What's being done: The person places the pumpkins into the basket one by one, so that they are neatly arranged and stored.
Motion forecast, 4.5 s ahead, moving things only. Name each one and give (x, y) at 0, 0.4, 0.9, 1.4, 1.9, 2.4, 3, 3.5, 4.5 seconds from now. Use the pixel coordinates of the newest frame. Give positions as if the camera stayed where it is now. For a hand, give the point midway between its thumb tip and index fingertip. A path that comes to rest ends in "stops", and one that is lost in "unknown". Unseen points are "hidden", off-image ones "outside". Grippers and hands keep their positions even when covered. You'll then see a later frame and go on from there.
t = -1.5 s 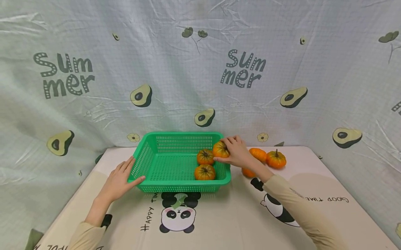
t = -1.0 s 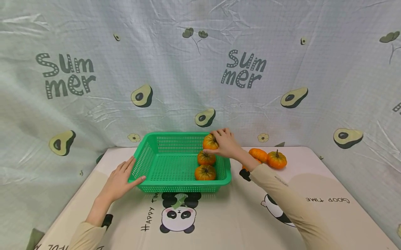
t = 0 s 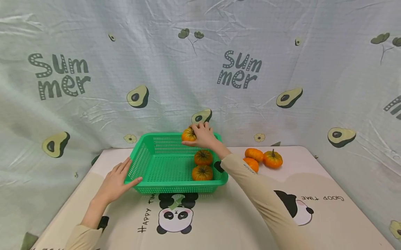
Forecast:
small orange pumpkin: (190, 136) (189, 139) (187, 145) (187, 149) (184, 149) (180, 159) stops
right hand: (182, 135) (180, 138) (179, 146) (179, 149) (176, 150) (176, 150) (178, 140) (178, 136) (209, 155)

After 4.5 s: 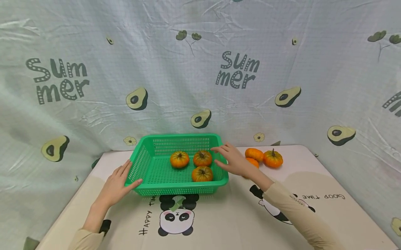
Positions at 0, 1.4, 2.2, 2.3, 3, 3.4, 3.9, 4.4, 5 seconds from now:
right hand: (209, 156) (269, 153) (270, 154) (269, 154) (268, 156) (268, 157) stops

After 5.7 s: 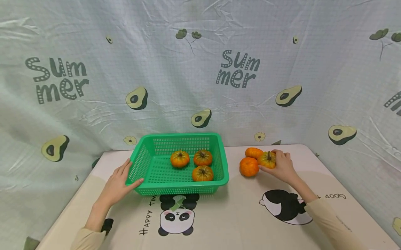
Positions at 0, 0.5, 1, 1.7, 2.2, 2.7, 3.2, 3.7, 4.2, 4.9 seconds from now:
small orange pumpkin: (268, 160) (256, 160) (241, 161) (227, 162) (216, 162) (206, 160) (197, 160) (187, 157) (181, 156) (180, 161)
right hand: (262, 160) (249, 159) (234, 160) (220, 162) (208, 162) (198, 161) (188, 161) (179, 158) (172, 156) (172, 162)

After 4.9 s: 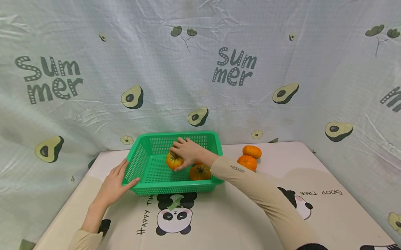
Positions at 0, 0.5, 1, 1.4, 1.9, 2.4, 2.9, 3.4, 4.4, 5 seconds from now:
small orange pumpkin: (176, 160) (177, 170) (178, 174) stops
right hand: (169, 161) (169, 170) (170, 174) (172, 174) (173, 171) (178, 163) (199, 163) (217, 163) (246, 157) (249, 151)

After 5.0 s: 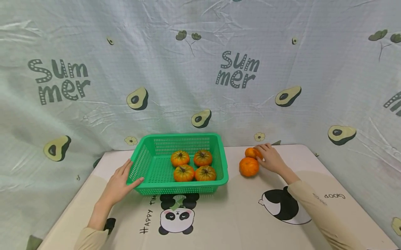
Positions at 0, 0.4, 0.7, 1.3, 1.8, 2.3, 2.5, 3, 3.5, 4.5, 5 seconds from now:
small orange pumpkin: (253, 153) (253, 153) (254, 153) (254, 153) (259, 154) (262, 154) (264, 155) (264, 156) (266, 156) (266, 155) (263, 153)
right hand: (251, 153) (250, 155) (250, 154) (249, 155) (253, 156) (254, 156) (255, 156) (257, 156) (259, 156) (260, 155) (256, 152)

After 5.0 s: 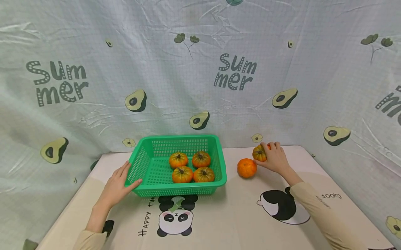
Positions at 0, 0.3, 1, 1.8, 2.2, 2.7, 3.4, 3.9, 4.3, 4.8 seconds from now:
small orange pumpkin: (261, 153) (256, 152) (241, 153) (223, 153) (215, 151) (207, 148) (195, 143) (189, 139) (181, 142) (168, 144)
right hand: (254, 153) (250, 152) (234, 152) (216, 152) (207, 151) (201, 146) (189, 142) (183, 136) (176, 140) (163, 143)

